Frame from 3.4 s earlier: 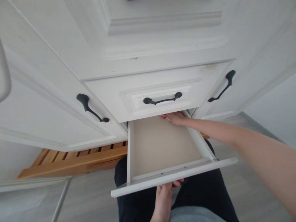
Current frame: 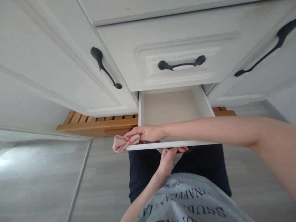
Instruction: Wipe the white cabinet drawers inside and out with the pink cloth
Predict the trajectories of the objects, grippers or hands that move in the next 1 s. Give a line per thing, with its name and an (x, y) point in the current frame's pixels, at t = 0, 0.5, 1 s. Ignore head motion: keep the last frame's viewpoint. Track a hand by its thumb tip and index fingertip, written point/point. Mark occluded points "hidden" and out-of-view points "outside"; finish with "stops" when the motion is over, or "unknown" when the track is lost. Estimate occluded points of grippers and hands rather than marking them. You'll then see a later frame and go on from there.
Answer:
pink cloth: (124, 142) (206, 130) (288, 151)
right hand: (135, 144)/(123, 142) (209, 136)/(205, 132) outside/(285, 139)

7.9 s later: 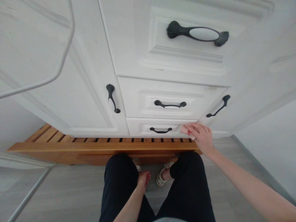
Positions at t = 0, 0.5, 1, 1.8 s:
pink cloth: (187, 130) (180, 143) (145, 134) (163, 134)
right hand: (192, 132)/(186, 127) (183, 142)/(177, 140) (147, 139)/(141, 135) (167, 136)/(162, 133)

